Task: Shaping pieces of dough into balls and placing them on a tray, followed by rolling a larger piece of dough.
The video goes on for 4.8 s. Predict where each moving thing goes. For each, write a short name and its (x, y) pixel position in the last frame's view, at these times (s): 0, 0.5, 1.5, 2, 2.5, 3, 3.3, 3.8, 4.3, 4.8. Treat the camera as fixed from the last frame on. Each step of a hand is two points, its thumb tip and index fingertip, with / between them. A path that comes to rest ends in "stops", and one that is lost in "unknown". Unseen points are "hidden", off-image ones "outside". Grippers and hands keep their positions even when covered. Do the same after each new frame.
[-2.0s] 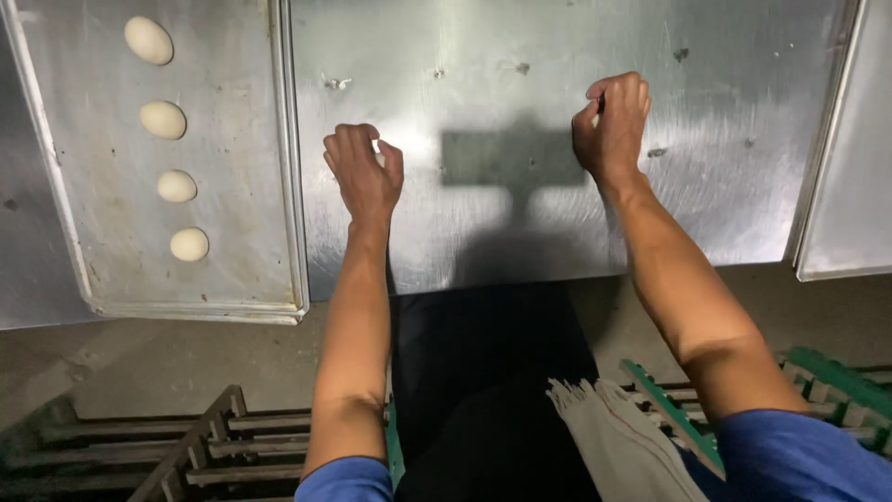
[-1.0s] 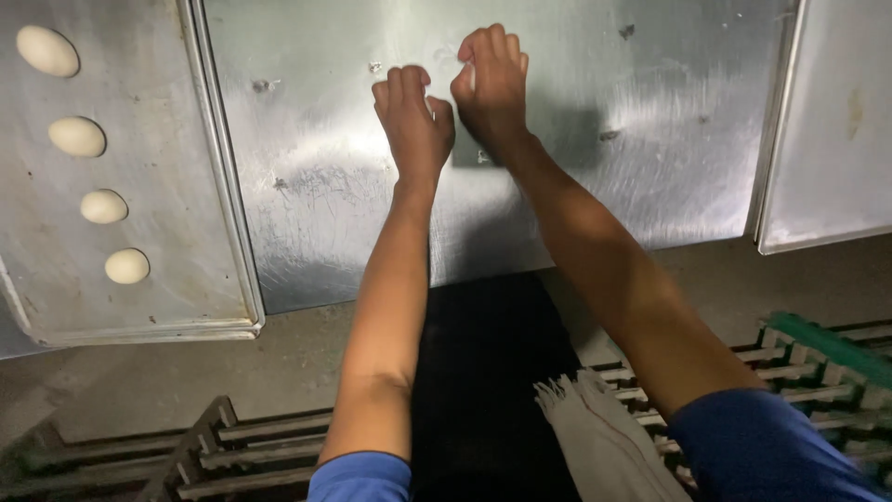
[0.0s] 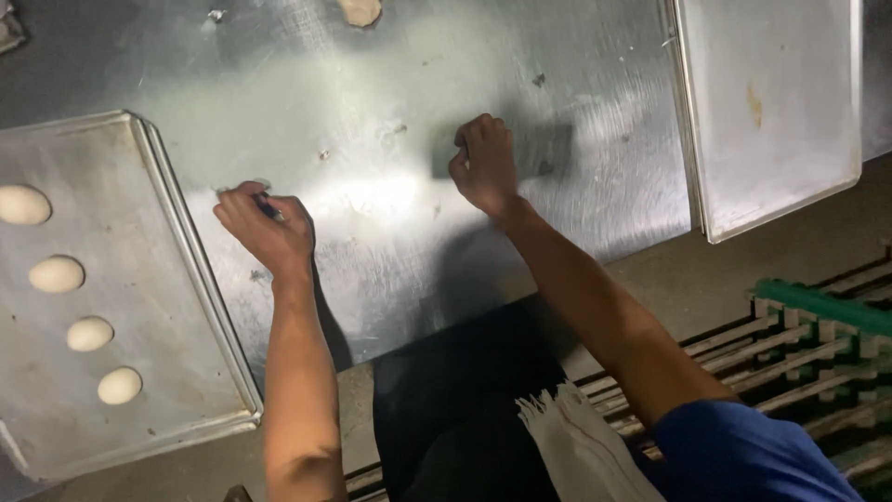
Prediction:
dough ball: hidden hidden (301, 249) (290, 217) hidden hidden hidden hidden hidden hidden
dough ball: hidden hidden (455, 192) (450, 187) (445, 182) (440, 177) (477, 193) hidden hidden hidden
left hand: (278, 203)/(271, 192) (324, 142)/(309, 127) (306, 240)/(300, 229) (292, 205)/(286, 192) (365, 158)/(352, 142) (387, 203)/(381, 185) (357, 238)/(351, 223) (311, 192)/(296, 176) (358, 170)/(345, 149) (325, 293)/(315, 278)
right hand: (465, 155)/(461, 142) (411, 132)/(409, 118) (451, 189)/(447, 180) (468, 144)/(459, 131) (436, 132)/(430, 116) (436, 171)/(429, 161) (469, 187)/(466, 178) (485, 147)/(478, 136) (411, 141)/(401, 122) (454, 232)/(445, 222)

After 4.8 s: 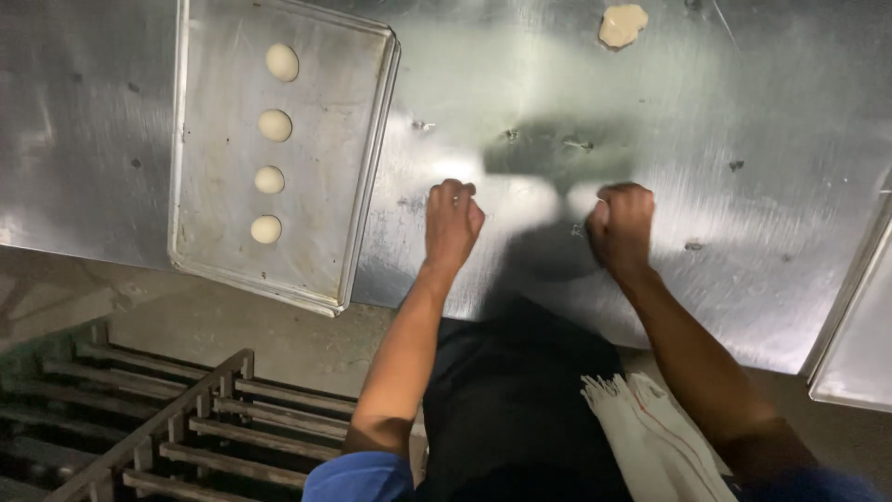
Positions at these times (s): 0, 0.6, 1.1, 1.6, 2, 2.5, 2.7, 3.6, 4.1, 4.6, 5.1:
dough ball: hidden hidden hidden (489, 116) (570, 112) (560, 147) (534, 123) (529, 159) (436, 179) outside outside
dough ball: hidden hidden hidden hidden (714, 123) (747, 160) (769, 117) (677, 131) (554, 151) outside outside
left hand: (471, 204)/(472, 187) (472, 104)/(466, 85) (504, 186)/(510, 167) (487, 118)/(485, 103) (548, 123)/(550, 100) (533, 148)/(536, 134) (515, 125)/(511, 109) (527, 172)/(520, 149) (457, 203)/(444, 173) (344, 19)/outside (366, 23)/outside
right hand: (603, 208)/(603, 194) (615, 118)/(619, 104) (607, 193)/(607, 180) (674, 138)/(684, 122) (641, 133)/(651, 111) (666, 166)/(673, 147) (683, 124)/(698, 105) (629, 156)/(651, 131) (549, 163)/(569, 149) (429, 39)/outside (444, 46)/(458, 6)

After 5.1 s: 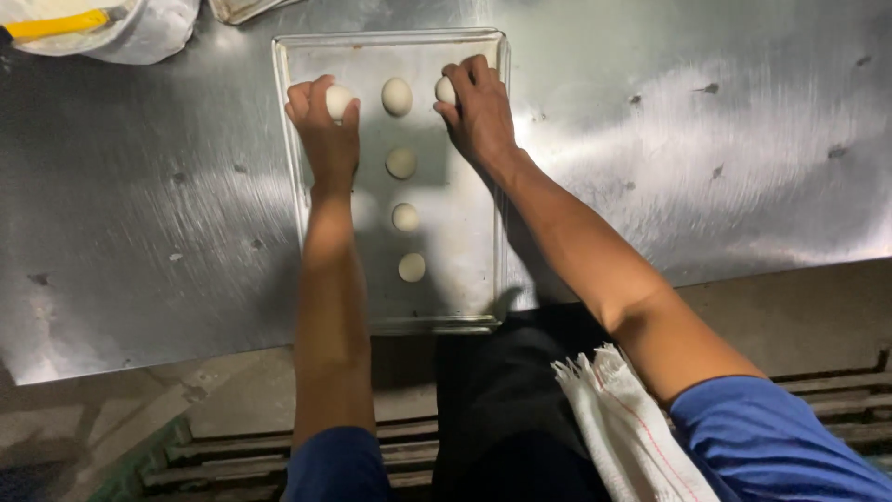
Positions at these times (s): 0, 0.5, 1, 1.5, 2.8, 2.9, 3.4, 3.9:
dough ball: (337, 100) (284, 106) stops
dough ball: (447, 91) (416, 82) stops
dough ball: outside outside outside (581, 54) (640, 178) (642, 178) (635, 187) (644, 177)
left hand: (358, 111)/(333, 82) (486, 229)/(474, 205) (499, 207)/(500, 192) (491, 209)/(493, 200) (131, 84)/(143, 86) (56, 63)/(81, 62) outside/(3, 69) (21, 73)/(29, 64)
right hand: (441, 112)/(446, 74) (616, 178)/(618, 150) outside (609, 36)/(612, 18) (644, 163)/(649, 153) (646, 162)/(651, 153) (646, 169)/(653, 159) (652, 159)/(658, 148)

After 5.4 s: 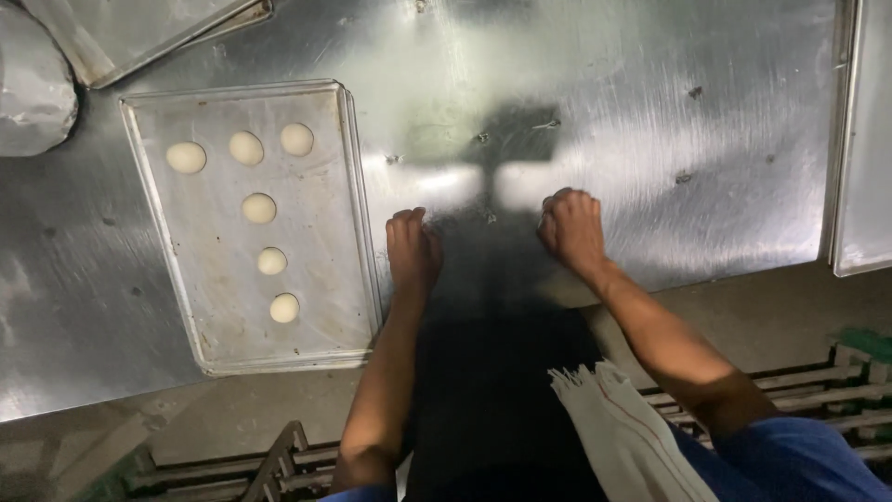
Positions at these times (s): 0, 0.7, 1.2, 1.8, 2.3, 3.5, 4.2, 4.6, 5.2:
metal baking tray: (258, 231) (258, 231) (258, 231) (257, 269) (219, 292) (267, 260) stops
left hand: (427, 232)/(422, 210) (422, 236)/(418, 217) (377, 262)/(368, 245) (359, 257)/(343, 233) (328, 292)/(313, 271) (373, 273)/(355, 255) (412, 238)/(406, 216) stops
right hand: (548, 224)/(546, 218) (479, 164)/(476, 151) (504, 248)/(501, 235) (484, 223)/(477, 209) (557, 212)/(551, 201) (531, 139)/(528, 122) (578, 178)/(578, 167) (543, 135)/(542, 118) (550, 197)/(550, 186)

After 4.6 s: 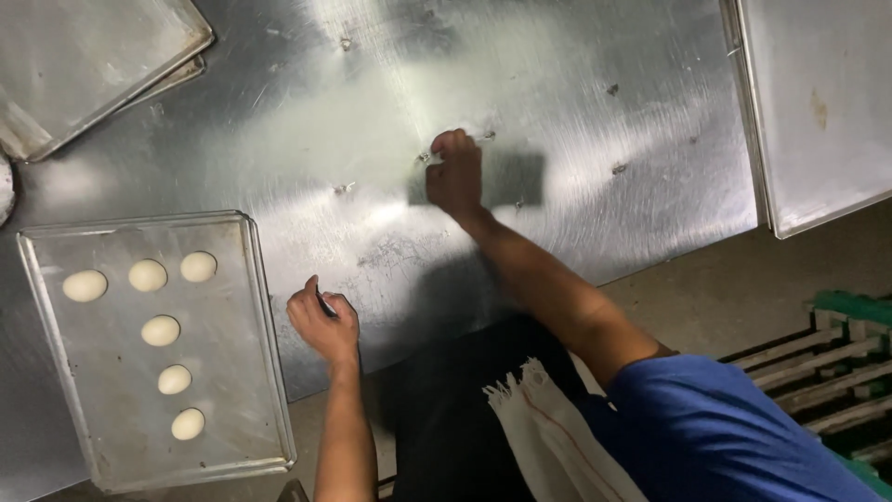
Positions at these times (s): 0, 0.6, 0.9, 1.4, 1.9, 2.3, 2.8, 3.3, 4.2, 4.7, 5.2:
metal baking tray: (163, 353) (163, 353) (163, 353) (163, 353) (163, 353) (163, 353) (163, 353) (163, 353) (163, 353) (213, 319) (144, 368)
dough ball: hidden hidden hidden hidden hidden (441, 235) (454, 196) (145, 310) (112, 326) (151, 296) (151, 296)
left hand: (325, 295)/(312, 277) (319, 297)/(309, 278) (319, 298)/(309, 280) (323, 300)/(313, 283) (328, 301)/(319, 285) (370, 283)/(354, 258) (471, 206)/(461, 173) (193, 288)/(160, 288) (157, 302)/(115, 303) (153, 375)/(146, 379) (168, 377)/(157, 384)
right hand: (443, 169)/(436, 154) (461, 229)/(458, 219) (465, 169)/(454, 157) (434, 203)/(424, 190) (451, 208)/(442, 195) (437, 234)/(438, 209) (542, 236)/(535, 212) (551, 233)/(544, 215) (559, 236)/(554, 215) (387, 271)/(376, 248) (326, 302)/(323, 253)

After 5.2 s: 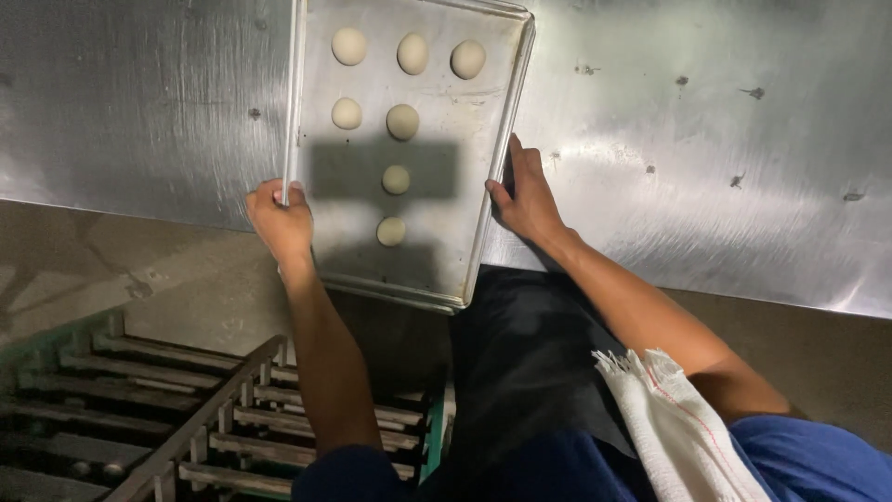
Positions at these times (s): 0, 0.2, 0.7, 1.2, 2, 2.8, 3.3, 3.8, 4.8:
metal baking tray: (399, 146) (432, 152) (432, 152) (432, 152) (432, 152) (424, 127) (424, 106) (667, 23) (667, 23)
dough ball: (396, 179) (396, 179) (440, 187) (508, 126) (478, 87) (478, 87) (478, 87) (478, 87) hidden
dough ball: (392, 231) (392, 231) (438, 239) (444, 237) (370, 162) (354, 142) (354, 142) hidden hidden
left hand: (297, 188)/(284, 190) (342, 212)/(312, 192) (438, 247)/(423, 219) (442, 243)/(427, 219) (381, 166)/(358, 159) (282, 171)/(278, 170) (254, 134)/(255, 134) (365, 145)/(362, 140) outside
right hand: (489, 187)/(515, 136) (487, 190)/(509, 142) (439, 200)/(433, 173) (489, 140)/(502, 109) (661, 168)/(664, 152) (523, 201)/(522, 171) (488, 201)/(490, 180) (648, 212)/(629, 206) outside/(866, 182)

